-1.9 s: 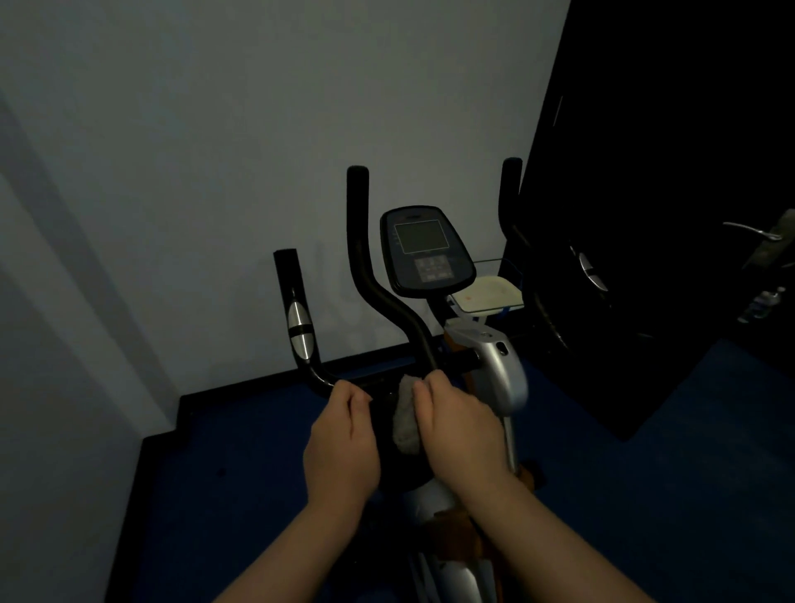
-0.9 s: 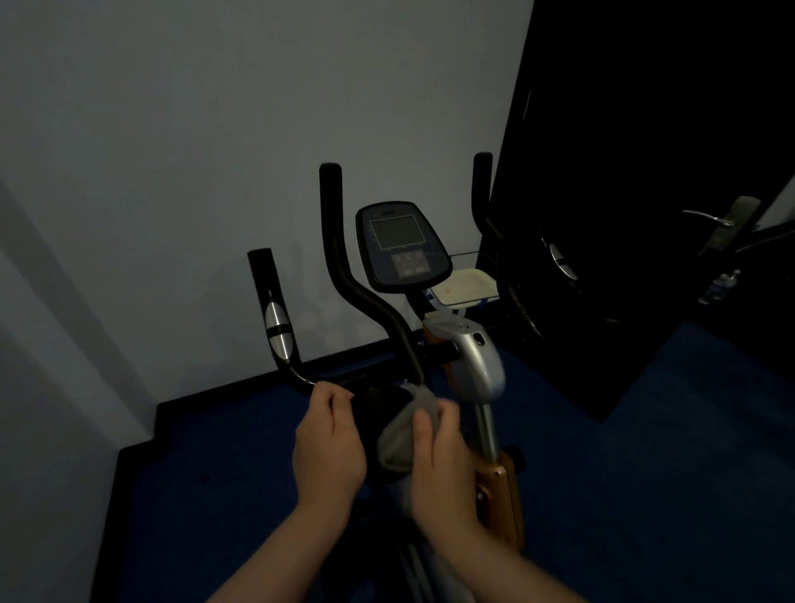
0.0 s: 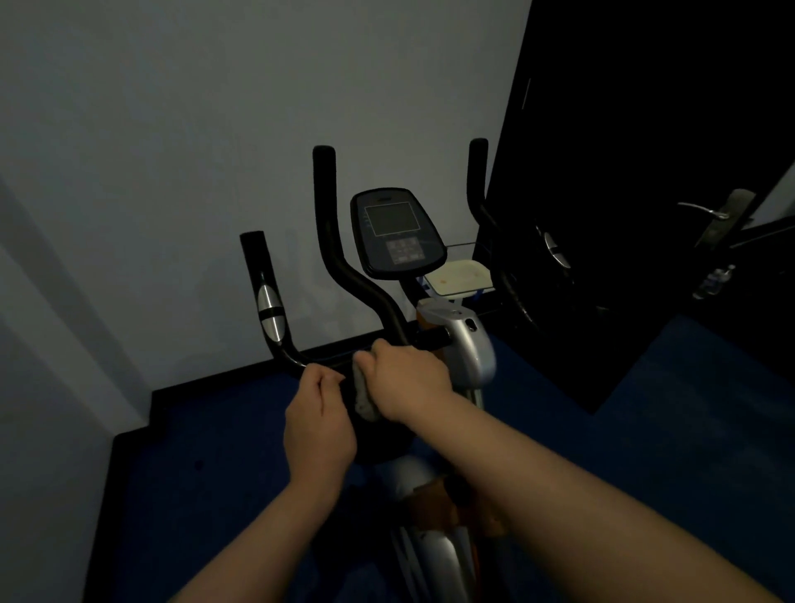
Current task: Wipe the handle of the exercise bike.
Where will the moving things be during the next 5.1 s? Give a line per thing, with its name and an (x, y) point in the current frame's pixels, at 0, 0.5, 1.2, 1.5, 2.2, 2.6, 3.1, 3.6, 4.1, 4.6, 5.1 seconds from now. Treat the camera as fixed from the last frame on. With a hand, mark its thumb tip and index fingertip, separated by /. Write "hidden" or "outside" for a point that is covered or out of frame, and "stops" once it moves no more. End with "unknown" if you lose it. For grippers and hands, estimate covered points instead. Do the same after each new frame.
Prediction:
gray cleaning cloth: (363, 392) (371, 392) (389, 398) (387, 394) (395, 405) (424, 362) (365, 361) (335, 384) (336, 410) (343, 388) (361, 310)
left hand: (326, 374)/(347, 387) (324, 376)/(346, 394) (325, 373)/(346, 391) (330, 373)/(345, 391) (331, 373)/(344, 391) (330, 378)/(346, 388) (319, 405)/(343, 389) (318, 421)/(341, 389) (287, 417)/(338, 390) (313, 415)/(352, 405) (354, 381)/(354, 362)
right hand: (365, 365)/(370, 357) (370, 366)/(386, 365) (397, 387)/(399, 378) (398, 380)/(402, 377) (411, 402)/(413, 394) (412, 376)/(426, 352) (384, 388)/(365, 346) (347, 418)/(332, 374) (360, 449)/(335, 409) (366, 406)/(341, 370) (368, 301)/(346, 277)

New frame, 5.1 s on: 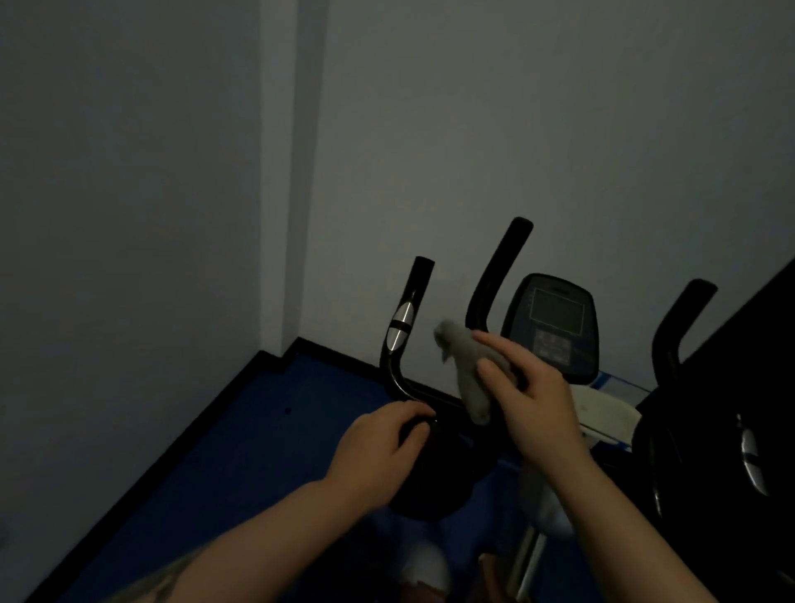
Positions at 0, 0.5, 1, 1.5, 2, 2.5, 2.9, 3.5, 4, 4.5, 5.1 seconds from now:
gray cleaning cloth: (467, 366) (399, 363) (384, 343) (377, 338) (397, 310) (393, 291) (396, 299) (399, 286) (390, 357) (415, 387) (431, 385)
left hand: (425, 423)/(436, 409) (410, 421)/(418, 413) (408, 429)/(421, 414) (407, 431)/(422, 414) (415, 427)/(440, 404) (409, 434)/(440, 416) (408, 432)/(441, 416) (408, 430)/(440, 416) (407, 430)/(434, 417) (375, 344)/(401, 330) (396, 343)/(415, 343)
right hand: (477, 362)/(471, 330) (401, 385)/(395, 366) (385, 360)/(382, 338) (376, 359)/(370, 341) (400, 319)/(393, 297) (403, 308)/(398, 291) (402, 317)/(401, 303) (400, 283)/(401, 275) (392, 366)/(395, 350) (408, 381)/(406, 377) (420, 380)/(428, 368)

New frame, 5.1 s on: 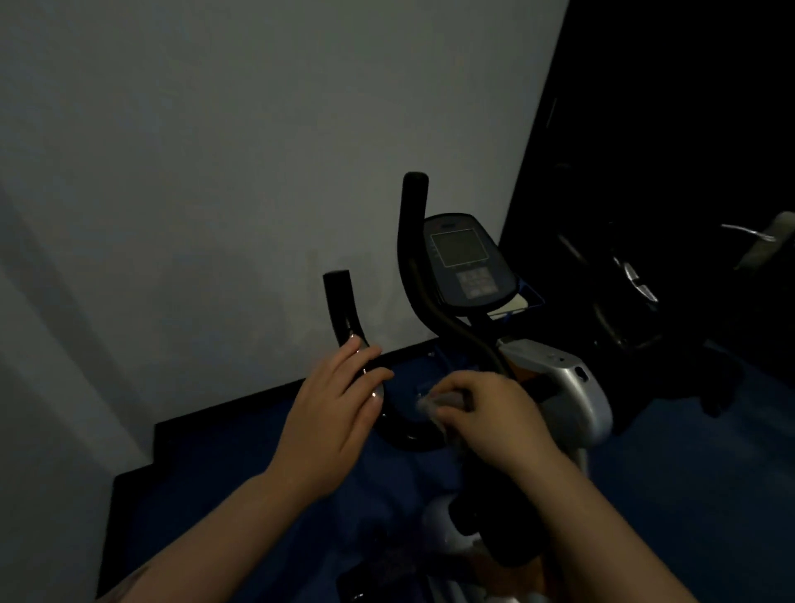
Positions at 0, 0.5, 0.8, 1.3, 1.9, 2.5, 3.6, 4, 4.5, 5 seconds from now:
gray cleaning cloth: (442, 405) (443, 410) (427, 416) (434, 407) (366, 360) (329, 313) (341, 309) (403, 420) (429, 395) (459, 407)
left hand: (377, 391)/(388, 372) (376, 392)/(391, 374) (376, 393)/(392, 374) (377, 393)/(387, 356) (337, 332)/(350, 289) (306, 308)/(330, 267) (332, 323)/(333, 262) (349, 335)/(352, 291) (396, 379)/(420, 353) (389, 378)/(410, 356)
right hand: (428, 408)/(424, 390) (455, 412)/(457, 378) (434, 416)/(427, 389) (436, 415)/(442, 391) (361, 377)/(361, 351) (322, 326)/(320, 303) (336, 340)/(335, 294) (396, 405)/(382, 375) (431, 416)/(413, 387) (463, 408)/(440, 385)

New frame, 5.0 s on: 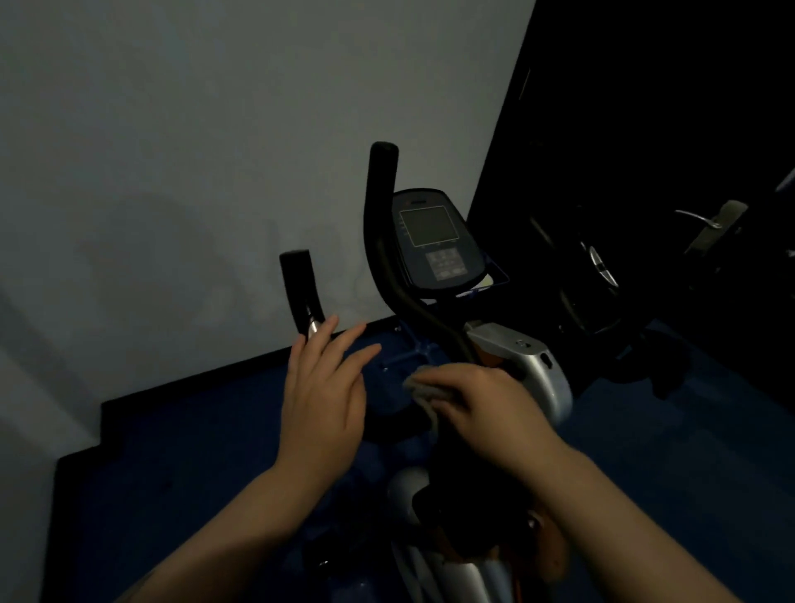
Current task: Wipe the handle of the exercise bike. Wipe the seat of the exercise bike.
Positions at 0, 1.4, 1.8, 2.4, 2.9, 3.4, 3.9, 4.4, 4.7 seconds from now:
gray cleaning cloth: (426, 398) (474, 436) (485, 445) (517, 455) (546, 491) outside outside outside hidden
left hand: (353, 370)/(376, 345) (441, 454)/(423, 407) (436, 454)/(425, 411) (437, 455)/(432, 413) (446, 453)/(438, 414) outside outside outside unknown
right hand: (430, 399)/(407, 375) (491, 465)/(461, 451) (479, 469)/(457, 430) (521, 463)/(501, 422) (540, 521)/(540, 466) outside outside outside outside

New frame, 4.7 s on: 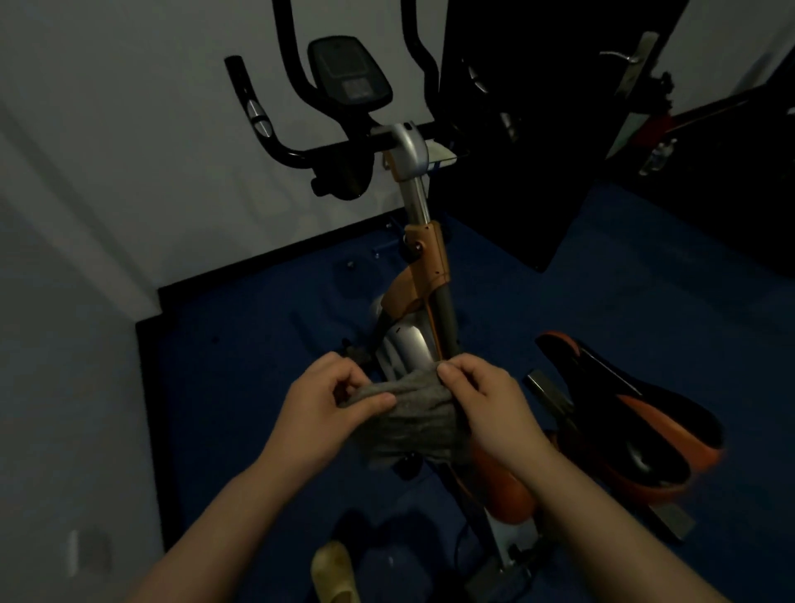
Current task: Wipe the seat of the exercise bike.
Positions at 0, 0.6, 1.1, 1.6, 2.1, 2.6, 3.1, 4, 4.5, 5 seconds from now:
gray cleaning cloth: (407, 416) (504, 560) outside outside outside outside (792, 281) (617, 174) (556, 83) (506, 118)
left hand: (392, 399)/(373, 400) (451, 517)/(441, 540) outside outside outside (790, 403)/outside (739, 318)/(749, 314) (595, 212)/(601, 204) (534, 176)/(536, 167) (492, 138)/(493, 130)
right hand: (441, 364)/(431, 377) (555, 534)/(549, 525) outside outside outside outside outside/(788, 271) (617, 157)/(611, 160) (549, 71)/(549, 69) (506, 121)/(493, 108)

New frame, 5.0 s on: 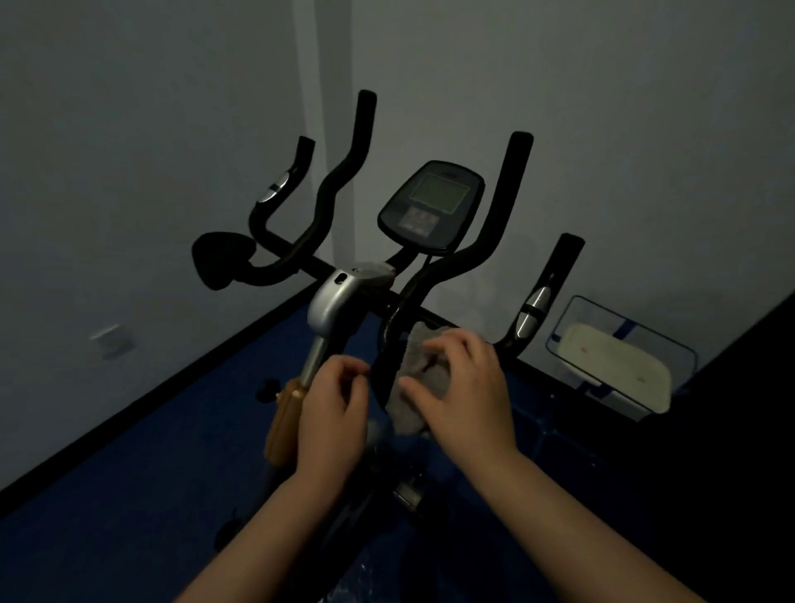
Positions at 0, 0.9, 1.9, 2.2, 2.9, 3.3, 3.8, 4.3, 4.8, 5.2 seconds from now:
gray cleaning cloth: (416, 377) (429, 361) (432, 380) (422, 386) (423, 405) (422, 408) (423, 412) (417, 405) stops
left hand: (360, 375)/(370, 368) (390, 341)/(412, 335) stops
right hand: (397, 377)/(420, 347) (434, 372)/(445, 341) (446, 345)/(435, 335) (434, 371)/(441, 338) (442, 376)/(451, 391) (443, 374)/(455, 390) (440, 341)/(449, 347) (443, 357)/(449, 379) (450, 344)/(455, 360) (449, 335)/(450, 352)

